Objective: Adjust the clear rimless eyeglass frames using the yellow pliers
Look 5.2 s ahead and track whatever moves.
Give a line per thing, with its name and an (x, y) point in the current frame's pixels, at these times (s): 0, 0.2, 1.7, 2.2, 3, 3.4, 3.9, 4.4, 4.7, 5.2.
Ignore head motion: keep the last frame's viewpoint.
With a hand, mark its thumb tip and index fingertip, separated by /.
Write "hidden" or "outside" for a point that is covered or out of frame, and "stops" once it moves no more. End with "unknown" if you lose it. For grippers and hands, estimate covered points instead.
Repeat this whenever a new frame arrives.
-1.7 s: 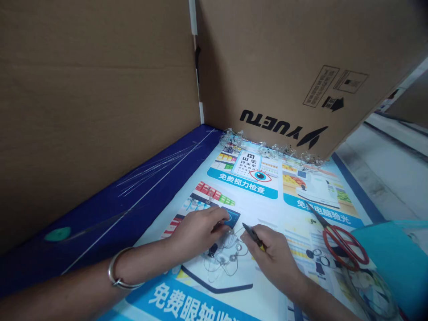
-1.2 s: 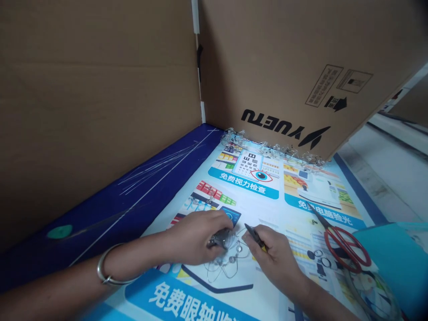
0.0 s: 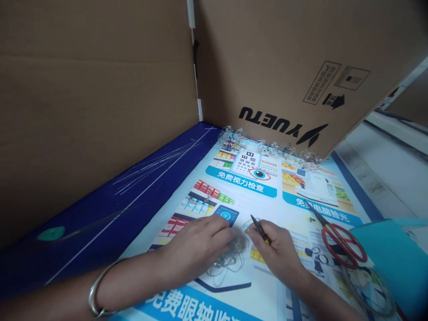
yellow-handled needle-nose pliers: (261, 231) (263, 231) (247, 253) stops
left hand: (228, 242)/(229, 239) (230, 242)/(233, 239) (223, 229)/(228, 234) (221, 223)/(228, 228) (221, 227)/(228, 224) (215, 222)/(219, 223) (199, 235)/(208, 237) (196, 241)/(207, 241) (205, 240)/(207, 244) (222, 248)/(220, 241)
right hand: (251, 232)/(250, 237) (251, 231)/(251, 237) (247, 251)/(237, 251) (248, 254)/(235, 250) (245, 254)/(236, 253) stops

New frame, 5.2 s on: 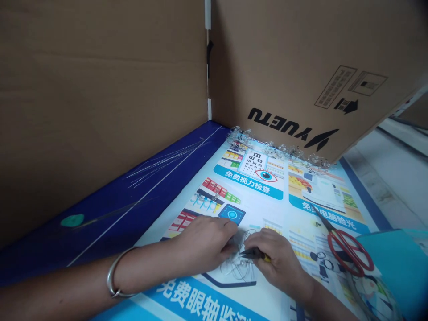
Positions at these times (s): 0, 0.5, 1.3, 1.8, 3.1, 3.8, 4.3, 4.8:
yellow-handled needle-nose pliers: (255, 254) (255, 257) (257, 242) (248, 241) (259, 242) (258, 238) (252, 240) (248, 246)
left hand: (231, 246)/(229, 239) (230, 245)/(232, 238) (231, 246)/(236, 238) (229, 245)/(234, 238) (231, 246)/(237, 236) (235, 244)/(240, 235) (235, 240)/(237, 234) (227, 233)/(234, 227)
right hand: (255, 254)/(245, 252) (257, 256)/(246, 255) (249, 249)/(251, 246) (251, 246)/(254, 252) (274, 243)/(269, 246) (267, 240)/(264, 238) (264, 239)/(262, 241) (262, 244)/(257, 238)

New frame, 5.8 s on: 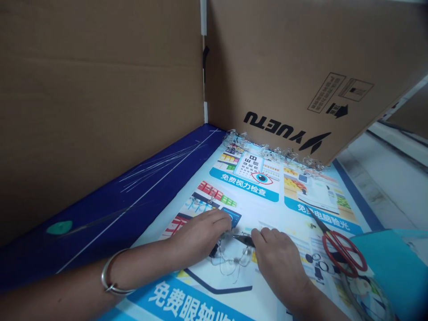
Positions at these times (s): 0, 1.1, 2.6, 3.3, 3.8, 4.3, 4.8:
yellow-handled needle-nose pliers: (247, 241) (255, 241) (260, 241) (269, 245) (266, 248) (262, 243) (259, 241)
clear beaded wire frame: (231, 256) (240, 253) stops
left hand: (219, 229)/(229, 234) (234, 250)/(241, 226) (233, 261)/(244, 226) (234, 263)/(242, 227) stops
right hand: (260, 245)/(253, 238) (270, 244)/(260, 232) (272, 245)/(270, 244) (287, 245)/(280, 247) (282, 250)/(276, 253) (275, 247)/(271, 249) (272, 246)/(277, 249)

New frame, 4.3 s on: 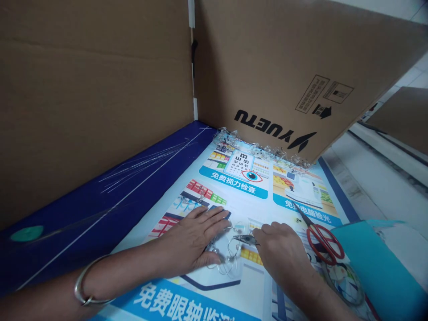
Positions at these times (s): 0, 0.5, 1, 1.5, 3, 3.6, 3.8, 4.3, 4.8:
yellow-handled needle-nose pliers: (249, 239) (246, 237) (258, 233) (269, 229) (258, 229) (240, 229) (245, 227) (239, 235) (242, 233)
left hand: (220, 261)/(231, 225) (219, 262)/(230, 224) (221, 258)/(228, 220) (220, 252)/(228, 219) (224, 253)/(230, 237) (219, 230)/(215, 243) (216, 221)/(216, 234) (220, 227)/(218, 242) (217, 225)/(218, 235)
right hand: (262, 242)/(258, 244) (258, 241)/(263, 243) (241, 240)/(249, 238) (281, 230)/(282, 235) (275, 232)/(269, 235) (257, 231)/(249, 230) (252, 231)/(248, 229) (237, 241)/(232, 239) (237, 237)/(236, 240)

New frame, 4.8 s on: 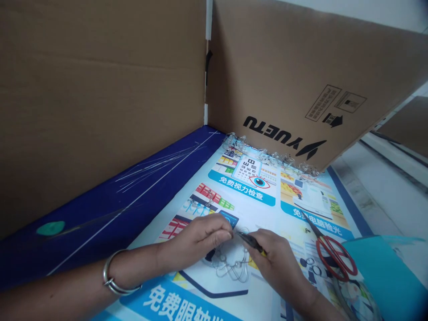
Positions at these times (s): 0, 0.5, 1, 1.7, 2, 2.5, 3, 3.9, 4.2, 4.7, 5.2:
yellow-handled needle-nose pliers: (252, 242) (265, 231) (262, 233) (259, 235) (255, 238) (250, 241) (249, 242) (248, 243) stops
clear beaded wire frame: (232, 260) (232, 260) (235, 253) (235, 257) (234, 263) (233, 266) (233, 266) (231, 269) stops
small dark-tipped pliers: hidden (214, 216) (216, 221) (219, 227) (220, 231) (220, 235) (218, 239) (214, 252) (214, 250) (219, 248) (221, 247)
left hand: (230, 232)/(230, 242) (219, 216)/(220, 217) (221, 225)/(222, 221) (227, 229)/(229, 228) (226, 233)/(231, 231) (227, 239)/(231, 234) (224, 244)/(228, 240) (228, 265)/(235, 244) (226, 260)/(233, 246) (225, 254)/(228, 247) (227, 254)/(233, 244)
right hand: (248, 245)/(246, 248) (260, 231)/(257, 229) (259, 234)/(255, 228) (258, 236)/(252, 231) (256, 240)/(249, 234) (258, 240)/(248, 231) (257, 243)/(247, 232) stops

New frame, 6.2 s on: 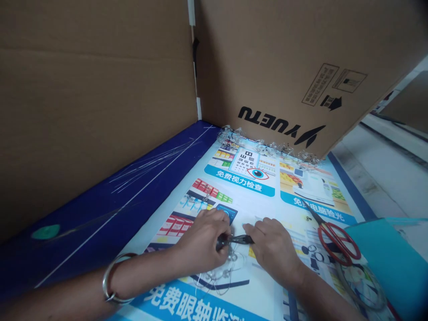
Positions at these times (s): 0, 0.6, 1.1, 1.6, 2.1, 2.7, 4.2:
small dark-tipped pliers: (222, 240) (220, 241) (220, 241) (220, 242) (219, 241) (218, 239) (218, 231)
left hand: (220, 246)/(228, 242) (220, 244)/(224, 244) (220, 243)/(227, 244) (220, 243)/(227, 244) (217, 245)/(226, 242) (217, 243)/(226, 241) (228, 237)/(229, 237)

